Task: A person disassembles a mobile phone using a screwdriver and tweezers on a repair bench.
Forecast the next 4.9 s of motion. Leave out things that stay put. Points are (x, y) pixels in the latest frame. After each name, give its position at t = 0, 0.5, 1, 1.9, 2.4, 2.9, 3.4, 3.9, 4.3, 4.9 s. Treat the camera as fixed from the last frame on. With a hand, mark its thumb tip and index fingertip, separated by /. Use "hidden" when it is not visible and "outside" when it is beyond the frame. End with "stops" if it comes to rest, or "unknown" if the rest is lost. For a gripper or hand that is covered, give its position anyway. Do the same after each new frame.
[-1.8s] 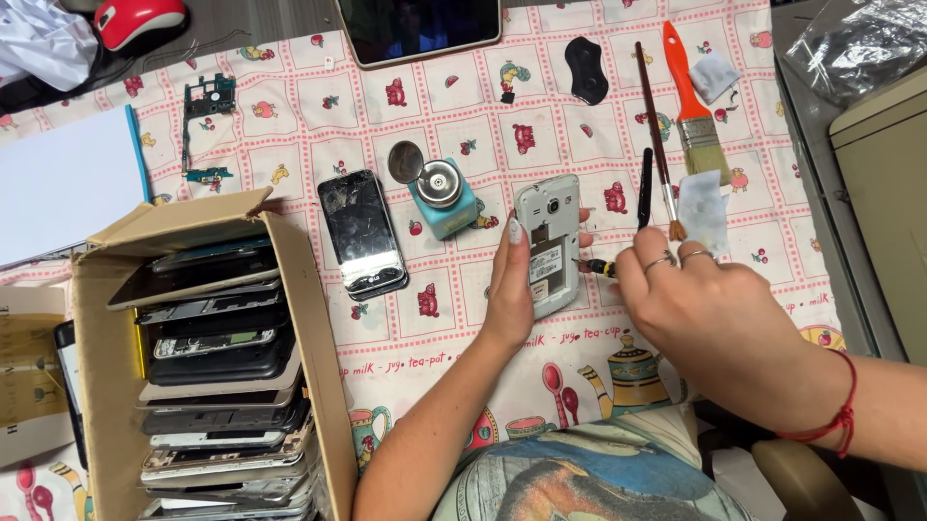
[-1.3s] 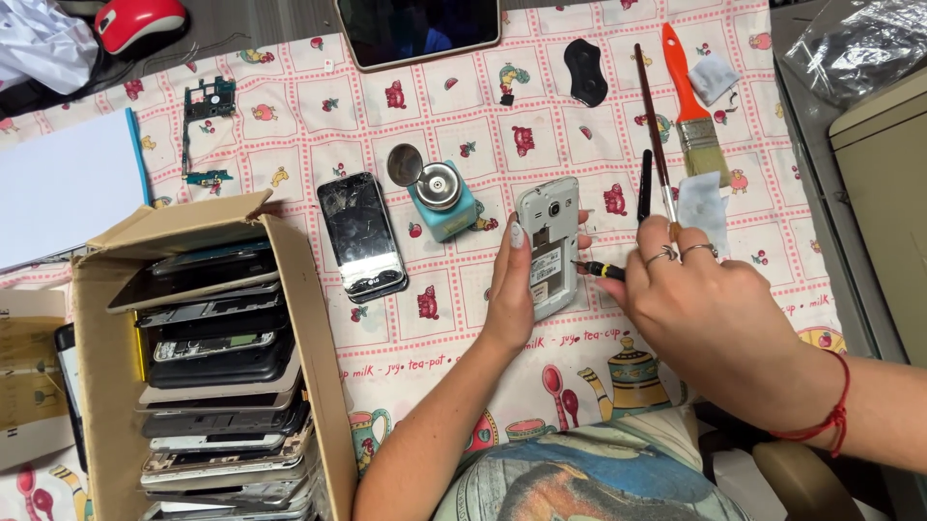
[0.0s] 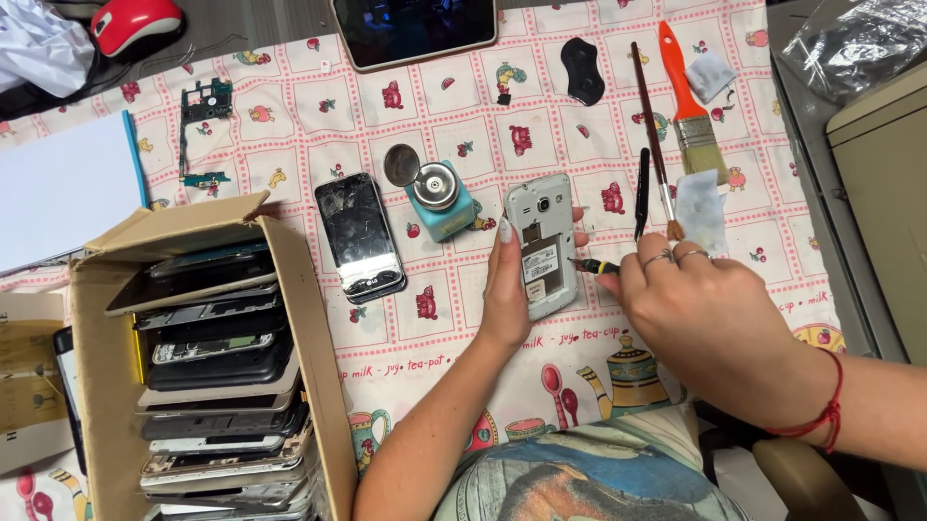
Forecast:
white phone with back cover removed: (542, 247) (541, 247) (546, 249) (537, 242) (539, 241) (532, 236) stops
black and yellow screwdriver: (613, 269) (616, 273) (621, 257) (600, 239) (608, 237) (604, 235) (616, 243) (616, 223) (609, 222) (610, 233)
left hand: (509, 226)/(558, 202) (503, 219)/(566, 201) (508, 219)/(574, 207) (499, 213)/(567, 204) (510, 209)/(566, 198) (498, 201)/(554, 191) (493, 206)/(555, 194) stops
right hand: (602, 276)/(652, 281) (626, 280)/(621, 255) (629, 275)/(634, 242) (612, 250)/(599, 225) (629, 239)/(586, 236) (620, 243)/(564, 219) (601, 273)/(587, 231) (613, 238)/(592, 218) (624, 227)/(593, 220) (616, 276)/(576, 217)

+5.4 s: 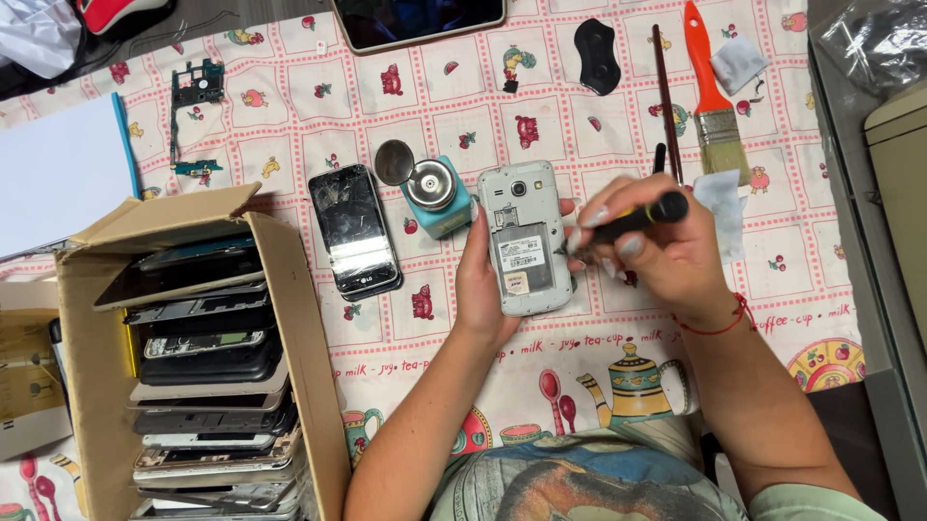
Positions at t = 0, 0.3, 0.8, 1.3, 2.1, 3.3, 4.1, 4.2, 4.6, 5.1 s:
white phone with back cover removed: (524, 239) (525, 237) (524, 238) (524, 238) (537, 248) (564, 273) (563, 325) (564, 327) (576, 339) (576, 339)
black and yellow screwdriver: (624, 226) (630, 221) (637, 215) (632, 230) (614, 292) (653, 303) (637, 327) (635, 330) (629, 340) hidden
left hand: (487, 208)/(552, 193) (486, 208)/(548, 194) (483, 206)/(551, 192) (485, 211)/(553, 198) (500, 217)/(559, 202) (540, 230)/(562, 242) (530, 300)/(523, 291) (542, 306)/(546, 290) (574, 363)/(607, 345) (600, 369)/(649, 345)
right hand: (625, 240)/(604, 217) (620, 243)/(606, 193) (644, 212)/(627, 202) (626, 237)/(614, 226) (678, 353)/(586, 309) (664, 293)/(677, 299) (598, 337)/(599, 306) (601, 331)/(588, 290) (606, 346)/(612, 328) (608, 324)/(599, 330)

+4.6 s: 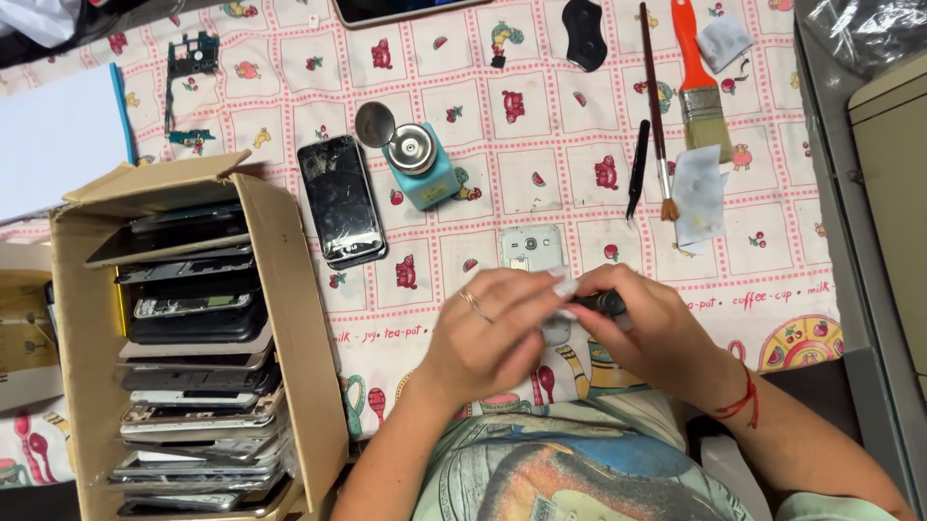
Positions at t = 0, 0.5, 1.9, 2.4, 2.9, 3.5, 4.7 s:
left hand: (538, 314)/(568, 296) (559, 317)/(607, 296) (542, 282)/(586, 288) (514, 257)/(570, 275) (518, 293)/(582, 289) (510, 286)/(573, 276) (532, 285)/(589, 286)
right hand: (578, 311)/(583, 293) (579, 288)/(571, 293) (571, 287)/(610, 297) (554, 286)/(556, 265) (570, 314)/(557, 243) (560, 286)/(567, 258) (584, 305)/(555, 266)

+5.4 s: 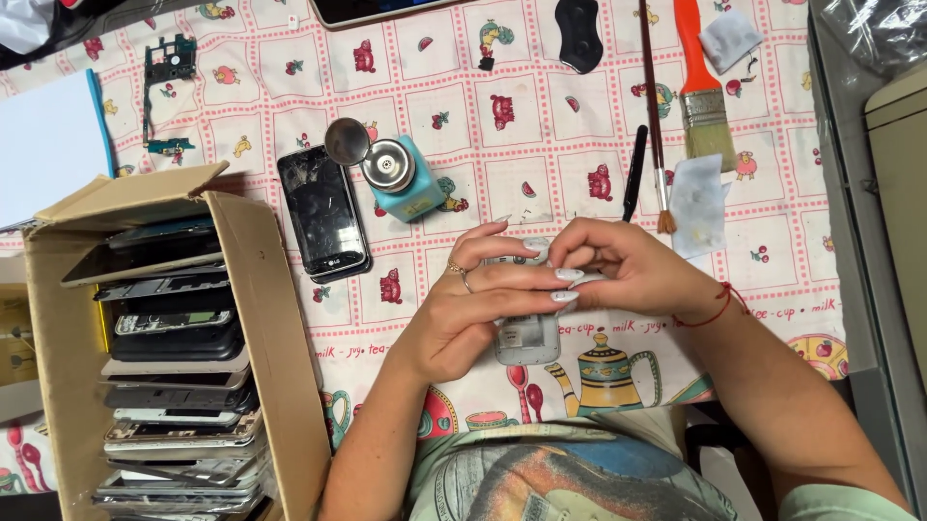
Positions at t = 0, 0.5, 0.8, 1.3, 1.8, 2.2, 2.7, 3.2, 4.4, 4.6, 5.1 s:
left hand: (498, 308)/(560, 304) (488, 304)/(556, 300) (488, 303)/(557, 295) (488, 303)/(553, 294) (494, 304)/(556, 297) (502, 310)/(561, 305) (500, 306)/(562, 302) (501, 301)/(560, 299) (503, 305)/(559, 300) (509, 309)/(569, 311) (514, 312)/(575, 317)
right hand: (564, 306)/(552, 269) (566, 298)/(552, 269) (558, 306)/(548, 260) (561, 302)/(552, 257) (555, 306)/(544, 270) (548, 320)/(539, 277) (551, 316)/(552, 285) (546, 311)/(545, 284) (547, 314)/(538, 285) (563, 310)/(549, 304) (558, 322)/(569, 310)

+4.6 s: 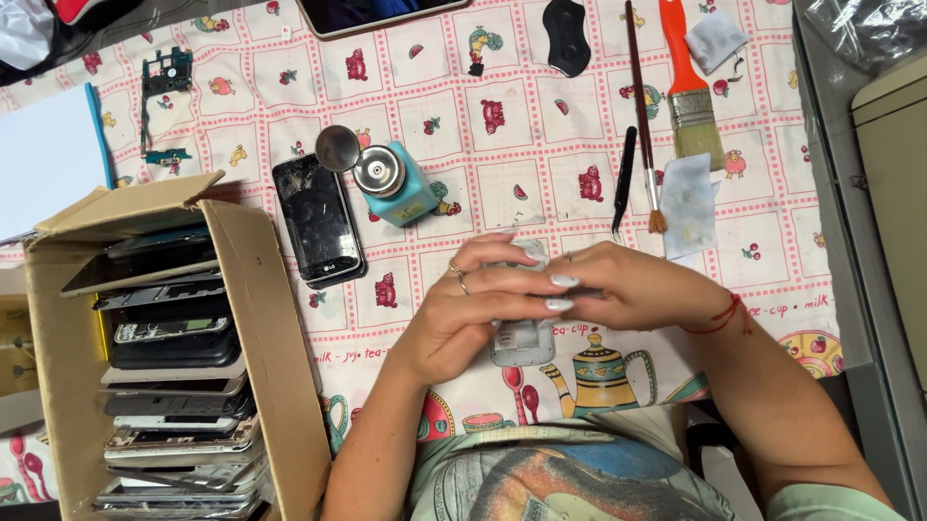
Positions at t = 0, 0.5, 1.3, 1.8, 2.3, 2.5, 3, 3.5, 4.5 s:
right hand: (555, 311)/(541, 306) (551, 323)/(562, 311) (553, 305)/(537, 301) (546, 323)/(528, 283) (545, 323)/(529, 282) (539, 313)/(538, 278) (547, 315)/(537, 262) (540, 309)/(524, 295) (560, 312)/(535, 295)

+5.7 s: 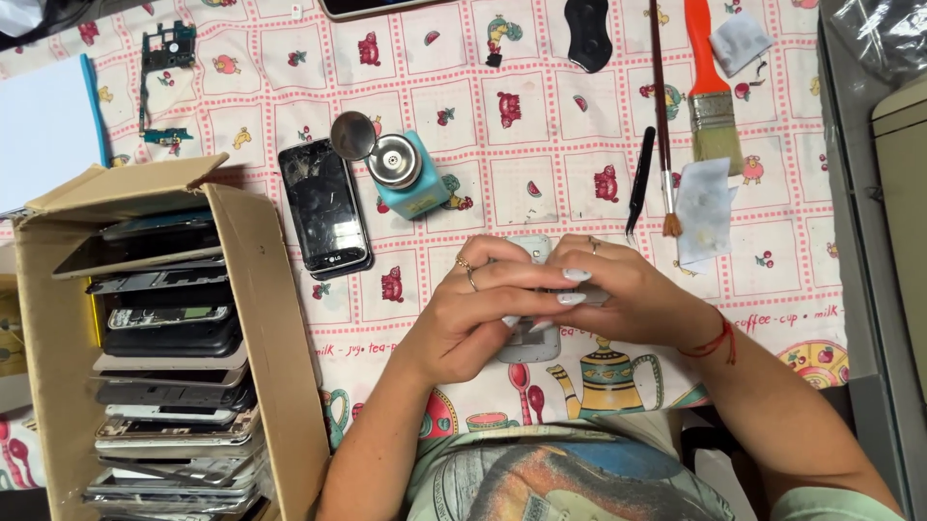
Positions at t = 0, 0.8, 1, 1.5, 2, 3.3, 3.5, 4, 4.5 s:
black and yellow screwdriver: hidden hidden hidden hidden (553, 307) (600, 200) (628, 165) (647, 134) (631, 113)
left hand: (510, 307)/(564, 306) (514, 304)/(565, 300) (523, 303)/(563, 290) (545, 319)/(553, 306) (549, 325)/(562, 321) (525, 267)/(533, 241) (523, 277)/(524, 227) (522, 306)/(504, 254) (516, 308)/(490, 260)
right hand: (538, 317)/(550, 298) (569, 304)/(548, 299) (541, 309)/(548, 287) (544, 328)/(547, 312) (569, 311)/(538, 307) (588, 243)/(585, 200) (619, 187)/(635, 144) (664, 165)/(663, 125) (647, 163)/(654, 136)

